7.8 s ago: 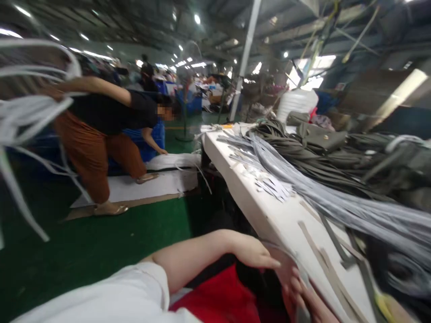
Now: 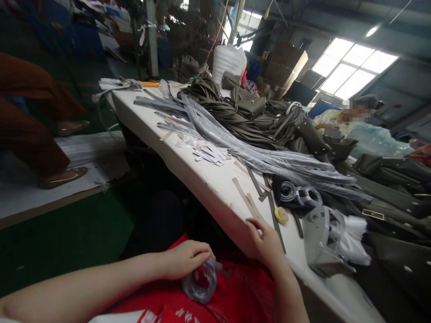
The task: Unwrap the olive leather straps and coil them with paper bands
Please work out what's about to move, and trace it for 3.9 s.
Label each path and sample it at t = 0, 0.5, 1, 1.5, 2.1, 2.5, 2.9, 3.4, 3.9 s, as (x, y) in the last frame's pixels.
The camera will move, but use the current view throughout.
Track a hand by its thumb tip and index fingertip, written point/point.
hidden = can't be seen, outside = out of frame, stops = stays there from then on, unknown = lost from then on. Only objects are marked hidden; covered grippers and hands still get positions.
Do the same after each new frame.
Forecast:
plastic-wrapped olive leather strap: (200, 282) (198, 282) (197, 282) (199, 282) (199, 283) (198, 284) (198, 290) (209, 292) (209, 281)
tan and white paper band: (255, 212) (254, 211) (223, 271) (208, 272) (206, 290) (215, 280) (218, 271) (219, 266) (218, 258)
left hand: (213, 255)/(214, 265) (210, 268)/(208, 268) (213, 262)/(215, 271) (216, 259)/(216, 268) (216, 259)/(217, 268) (215, 260)/(217, 270) (211, 266)/(215, 276) (221, 274)/(212, 292) (219, 265)/(213, 276)

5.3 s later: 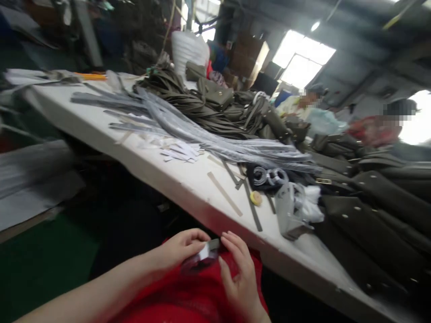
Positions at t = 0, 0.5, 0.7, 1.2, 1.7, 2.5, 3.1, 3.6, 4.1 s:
plastic-wrapped olive leather strap: (204, 256) (207, 247) (208, 244) (210, 237) (205, 232) (208, 233) (200, 239) (201, 233) (228, 230)
tan and white paper band: (204, 252) (204, 248) (205, 246) (205, 242) (208, 239) (207, 236) (199, 237) (197, 231) (231, 224)
right hand: (228, 257)/(224, 237) (311, 213)/(302, 218) (315, 227)/(308, 229) (302, 230)/(298, 234) (244, 242)/(239, 246) (206, 239)/(203, 250) (209, 245)/(204, 234) (209, 243)/(210, 226) (235, 237)/(235, 230)

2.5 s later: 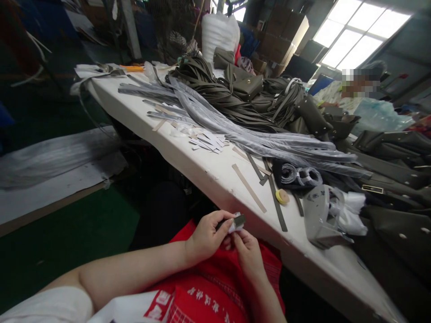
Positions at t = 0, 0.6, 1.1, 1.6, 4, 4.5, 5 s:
plastic-wrapped olive leather strap: (234, 225) (225, 230) (227, 224) (255, 226) (296, 171) stops
plastic-wrapped olive leather strap: hidden hidden hidden hidden (201, 206) (231, 212) (238, 213)
tan and white paper band: (232, 228) (225, 227) (222, 221) (256, 221) hidden hidden hidden
left hand: (233, 222)/(236, 223) (226, 212)/(230, 222) (227, 210)/(228, 219) (234, 217)/(235, 227) (178, 159)/(173, 155) unknown
right hand: (231, 230)/(227, 241) (234, 237)/(229, 226) (233, 235)/(234, 219) (261, 234)/(260, 228) (217, 236)/(220, 246) (234, 214)/(231, 220) (249, 177)/(249, 179)

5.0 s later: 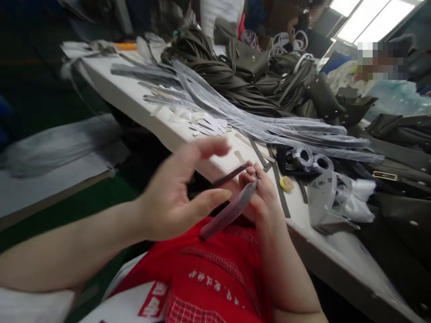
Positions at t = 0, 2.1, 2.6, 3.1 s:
plastic-wrapped olive leather strap: (239, 197) (172, 133) (202, 181) (232, 227)
left hand: (228, 193)/(224, 168) (171, 123)/(170, 105) (201, 161)/(212, 164) (203, 232)/(192, 236)

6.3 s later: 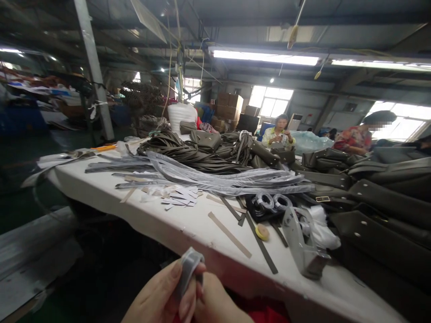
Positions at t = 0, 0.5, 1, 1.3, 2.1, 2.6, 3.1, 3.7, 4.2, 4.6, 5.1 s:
plastic-wrapped olive leather strap: (189, 269) (194, 287) (190, 266) (188, 257) (197, 270) (197, 248) (199, 302) outside outside (191, 315) (191, 320)
tan and white paper band: (230, 234) (230, 234) (230, 234) (230, 234) (230, 234) (230, 234) (230, 234) (230, 234) (220, 229) (222, 218) (210, 212)
left hand: (175, 261)/(194, 271) (189, 265)/(195, 311) (189, 268)/(185, 294) (168, 226)/(178, 263) (187, 264)/(187, 296) (191, 245)/(199, 248) (206, 275)/(213, 270) (208, 304)/(213, 313) (198, 312)/outside (193, 303)/outside unknown
right hand: (181, 307)/(177, 314) (208, 287)/(198, 256) (221, 260)/(219, 257) (207, 270)/(215, 240) (222, 262)/(222, 276) (202, 257)/(192, 263) (199, 303)/(199, 298) outside (225, 230)/(224, 233) (231, 223)/(230, 225) (180, 207)/(181, 205)

